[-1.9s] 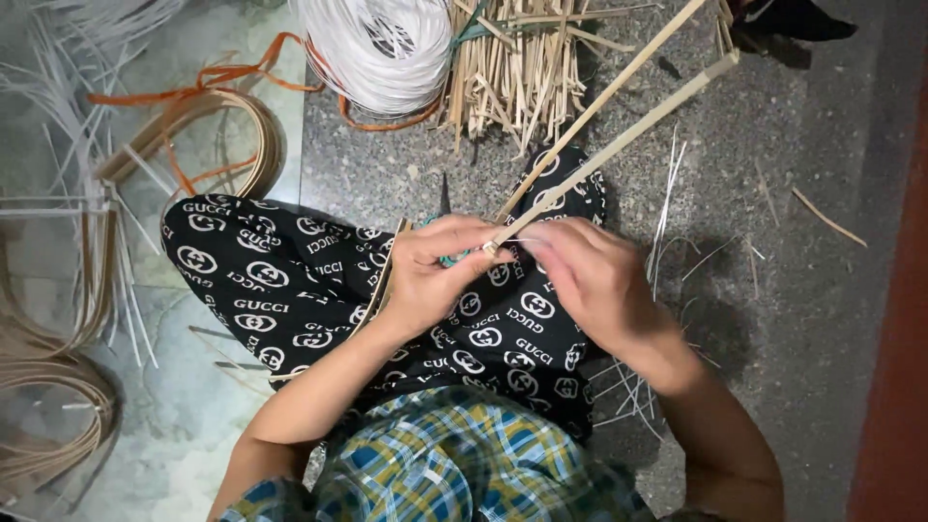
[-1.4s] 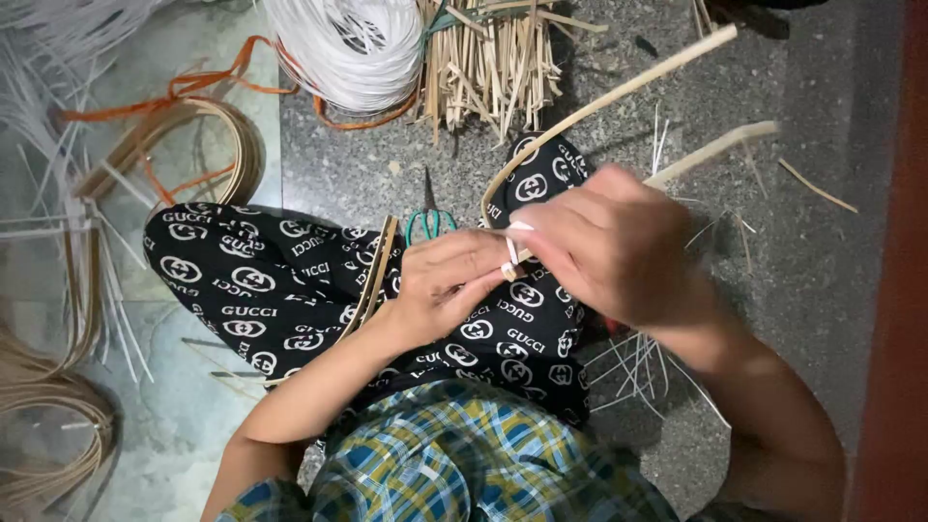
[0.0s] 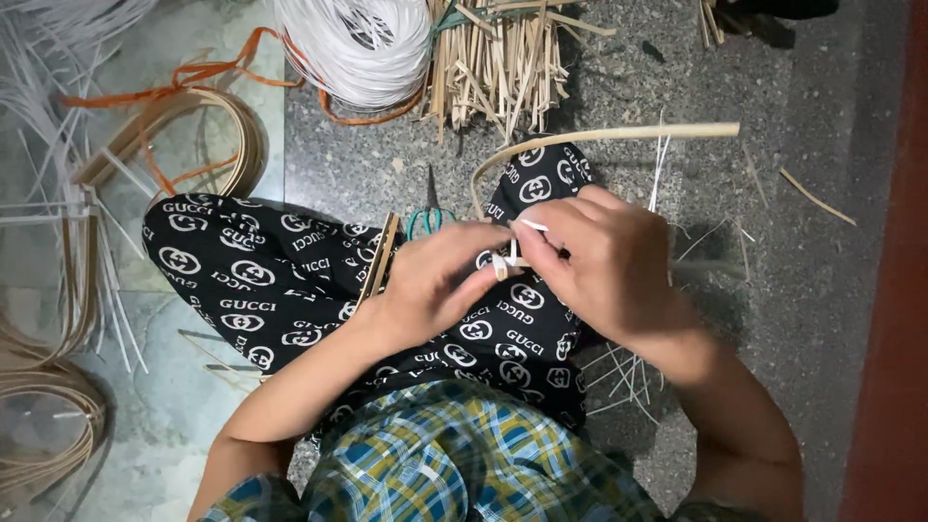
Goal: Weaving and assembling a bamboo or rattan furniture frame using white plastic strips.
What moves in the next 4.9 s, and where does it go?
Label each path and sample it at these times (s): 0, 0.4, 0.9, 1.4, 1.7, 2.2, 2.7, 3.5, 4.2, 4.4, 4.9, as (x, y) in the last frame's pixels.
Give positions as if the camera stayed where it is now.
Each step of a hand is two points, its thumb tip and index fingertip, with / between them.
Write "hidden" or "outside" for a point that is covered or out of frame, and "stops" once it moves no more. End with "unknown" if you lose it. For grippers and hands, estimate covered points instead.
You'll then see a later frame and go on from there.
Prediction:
bent bamboo frame with crossbar: (522, 148) (506, 148) (512, 153) (500, 150) (499, 157) (532, 156) (464, 48) (430, 5) (472, 127) (422, 66) (378, 56)
white plastic strip: (519, 239) (596, 201) (508, 247) (591, 165) (526, 220) (502, 228) (526, 233) (508, 254) (553, 162) (494, 239) (505, 196)
left hand: (499, 268)/(501, 235) (472, 251)/(482, 231) (499, 269)/(507, 248) (469, 245)/(478, 227) (467, 238)/(468, 215) (473, 220)/(475, 195) (492, 198)/(491, 172) (462, 193)/(467, 178) (463, 269)/(478, 250) (427, 178)/(437, 155) (415, 213)/(424, 190)
right hand: (523, 227)/(529, 217) (743, 160)/(735, 161) (508, 246)/(521, 230) (716, 136)/(703, 148) (613, 200)/(610, 194) (520, 252)/(508, 254) (530, 270)/(540, 252) (522, 299)/(523, 326) (606, 95)/(604, 111) (536, 299)/(533, 315) (534, 234)/(537, 241)

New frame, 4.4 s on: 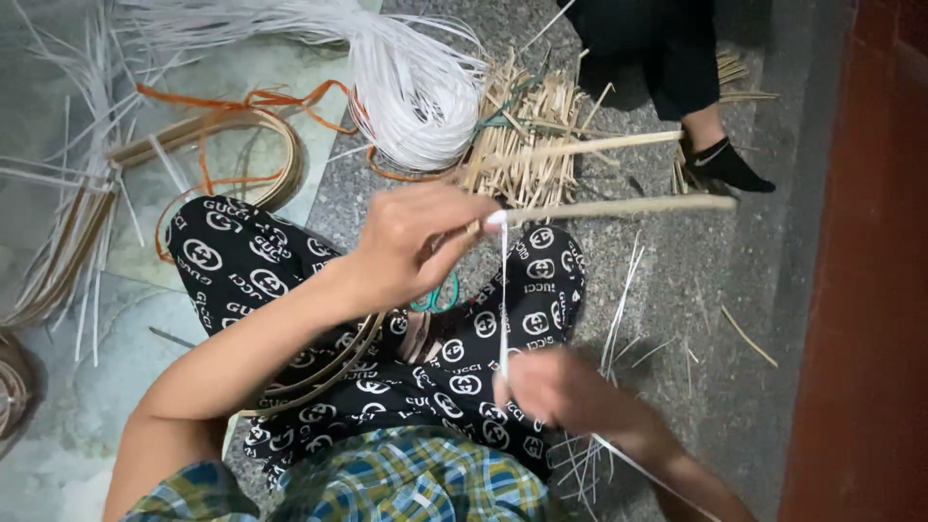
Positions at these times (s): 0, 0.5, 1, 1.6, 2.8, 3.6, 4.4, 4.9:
bent bamboo frame with crossbar: (500, 161) (483, 146) (519, 172) (471, 122) (449, 114) (423, 116) (431, 148) (394, 126)
white plastic strip: (505, 304) (508, 279) (523, 308) (500, 309) (530, 220) (519, 310) (502, 277) (488, 288)
left hand: (479, 237)/(494, 221) (470, 257)/(487, 240) (494, 292)/(514, 279) (469, 248)/(481, 240) (491, 218)/(507, 192) (460, 255)/(489, 228) (476, 270)/(475, 250) (469, 258)/(476, 236)
right hand: (532, 361)/(526, 376) (528, 314)/(527, 322) (529, 339)/(533, 337) (506, 369)/(517, 391) (554, 249)/(549, 207) (552, 378)/(521, 370) (526, 249)/(519, 263) (523, 326)/(515, 297)

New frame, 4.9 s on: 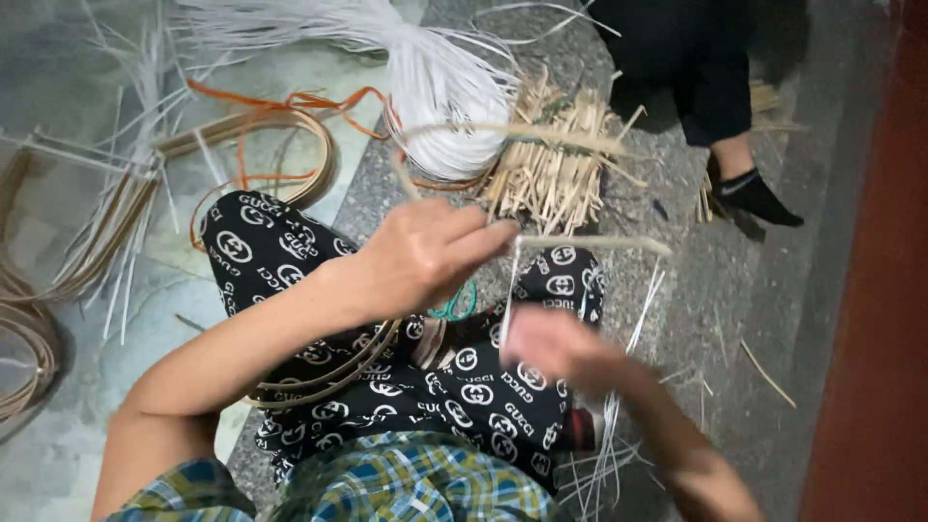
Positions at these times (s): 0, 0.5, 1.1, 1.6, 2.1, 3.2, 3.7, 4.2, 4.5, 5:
bent bamboo frame with crossbar: (442, 128) (429, 115) (466, 139) (450, 146) (438, 159) (413, 138) (563, 219) (478, 212) (431, 145) (287, 118)
white plastic strip: (510, 297) (524, 310) (650, 260) (495, 306) (470, 303) (493, 274) (557, 262) (546, 255) (508, 241) (574, 239)
left hand: (498, 264)/(509, 242) (502, 253)/(508, 237) (516, 287)/(534, 266) (485, 241)/(495, 219) (444, 237)/(467, 213) (372, 166)/(379, 150) (531, 250)/(541, 229) (511, 301)/(505, 282) (369, 186)/(394, 167) (222, 131)/(208, 105)
right hand: (541, 339)/(537, 308) (540, 362)/(524, 364) (639, 274)/(643, 257) (505, 348)/(496, 368) (480, 343)/(476, 341) (773, 475)/(779, 480) (563, 270)/(548, 261) (574, 244)/(567, 243) (581, 347)/(566, 363) (863, 412)/(861, 420)

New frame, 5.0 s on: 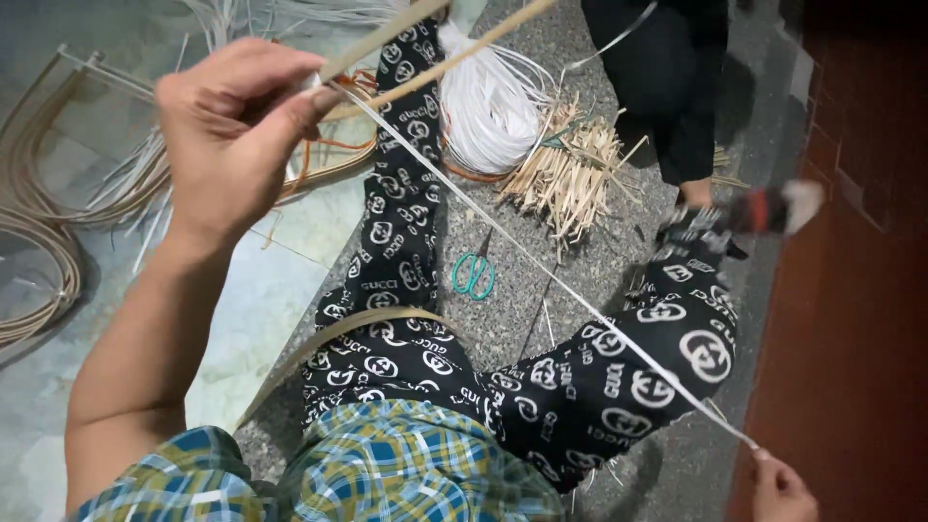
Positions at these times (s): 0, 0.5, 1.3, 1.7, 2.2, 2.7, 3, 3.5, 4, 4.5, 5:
bent bamboo frame with crossbar: (389, 94) (332, 55) (346, 131) (340, 159) (335, 156) (335, 165) (330, 148) (339, 161) (321, 155) (311, 159) (320, 168)
white plastic strip: (544, 268) (505, 254) (414, 226) (402, 252) (391, 253) (396, 275) (417, 184) (422, 189) (417, 204) (408, 209) (416, 230)
left hand: (327, 91)/(323, 65) (343, 155)/(358, 120) (366, 218)/(378, 178) (362, 224)/(368, 200) (347, 226)/(357, 195) (348, 234)/(363, 199) (371, 241)/(374, 218) (382, 246)/(379, 222) (369, 239)/(367, 221) (369, 238)/(365, 215) (376, 242)/(378, 221)
right hand: (766, 452)/(763, 460) (675, 360)/(672, 358) (427, 232)/(425, 231) (428, 253)/(428, 267) (422, 254)/(419, 267) (424, 276)/(426, 302) (436, 156)/(431, 181) (438, 155)/(433, 173) (437, 189)/(435, 193) (431, 190)/(435, 199) (436, 219)/(438, 229)

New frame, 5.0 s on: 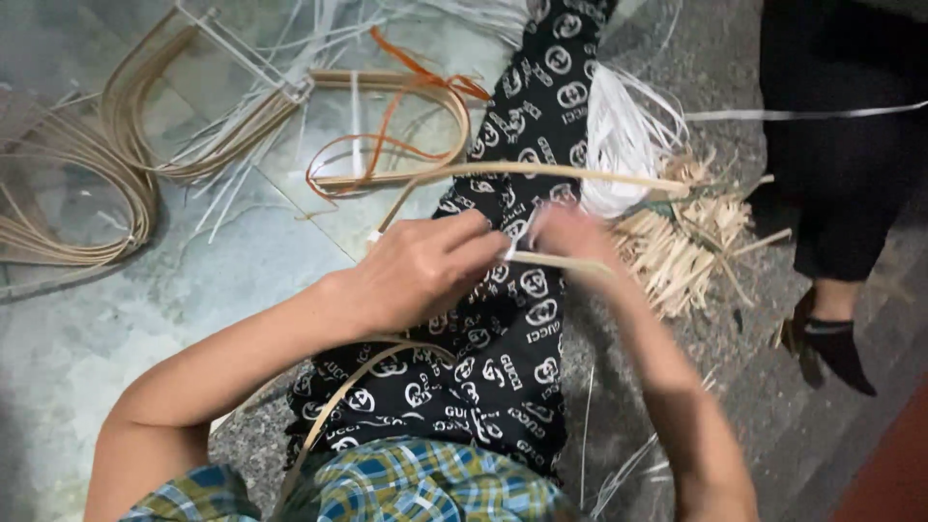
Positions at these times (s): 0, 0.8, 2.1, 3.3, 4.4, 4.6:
bent bamboo frame with crossbar: (452, 170) (462, 178) (458, 161) (430, 176) (448, 177) (451, 203)
white plastic strip: (522, 235) (525, 267) (551, 230) (519, 303) (554, 241) (503, 313)
left hand: (487, 264)/(497, 245) (485, 261)/(514, 236) (497, 276)/(501, 260) (469, 267)/(495, 238) (497, 295)/(509, 274) (492, 286)/(512, 263)
right hand: (547, 230)/(545, 240) (528, 288)/(512, 267) (580, 207)/(565, 221) (527, 346)/(514, 362) (580, 225)/(567, 249) (527, 319)/(518, 332)

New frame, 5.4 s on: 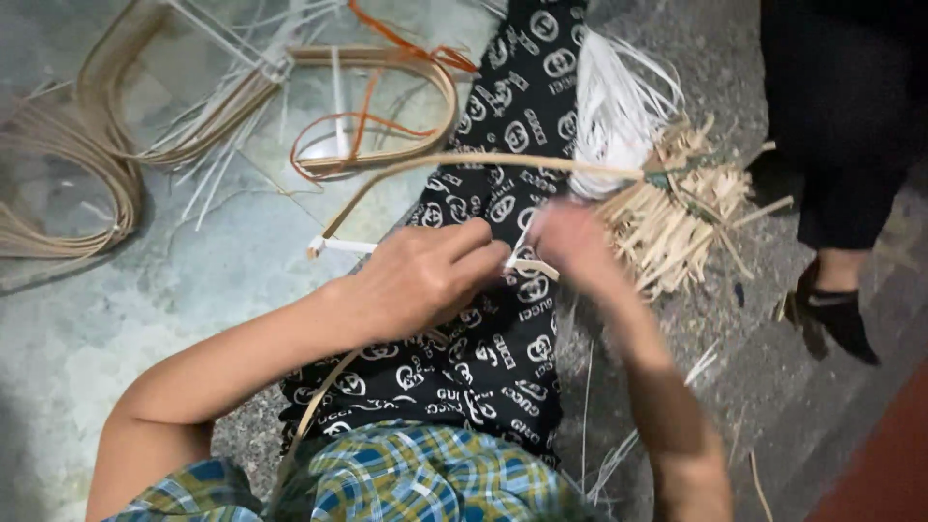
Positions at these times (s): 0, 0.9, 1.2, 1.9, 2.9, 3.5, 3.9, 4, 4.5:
bent bamboo frame with crossbar: (420, 161) (405, 161) (401, 149) (389, 168) (394, 144) (408, 174) (415, 171) (420, 164) (289, 282)
white plastic strip: (522, 242) (501, 260) (521, 221) (492, 302) (527, 310) (542, 301) (615, 309) (618, 312) (534, 350)
left hand: (486, 277)/(494, 254) (470, 265)/(496, 232) (476, 273)/(486, 245) (463, 269)/(478, 246) (484, 289)/(493, 273) (535, 275)/(548, 267) (562, 106)/(570, 60) (570, 97)/(582, 63) (498, 267)/(514, 257)
right hand: (546, 228)/(540, 243) (511, 278)/(496, 269) (547, 194)/(541, 202) (506, 310)/(505, 327) (612, 250)/(591, 267) (552, 277)/(554, 263) (617, 264)/(614, 257) (618, 267)/(615, 260) (523, 315)/(527, 313)

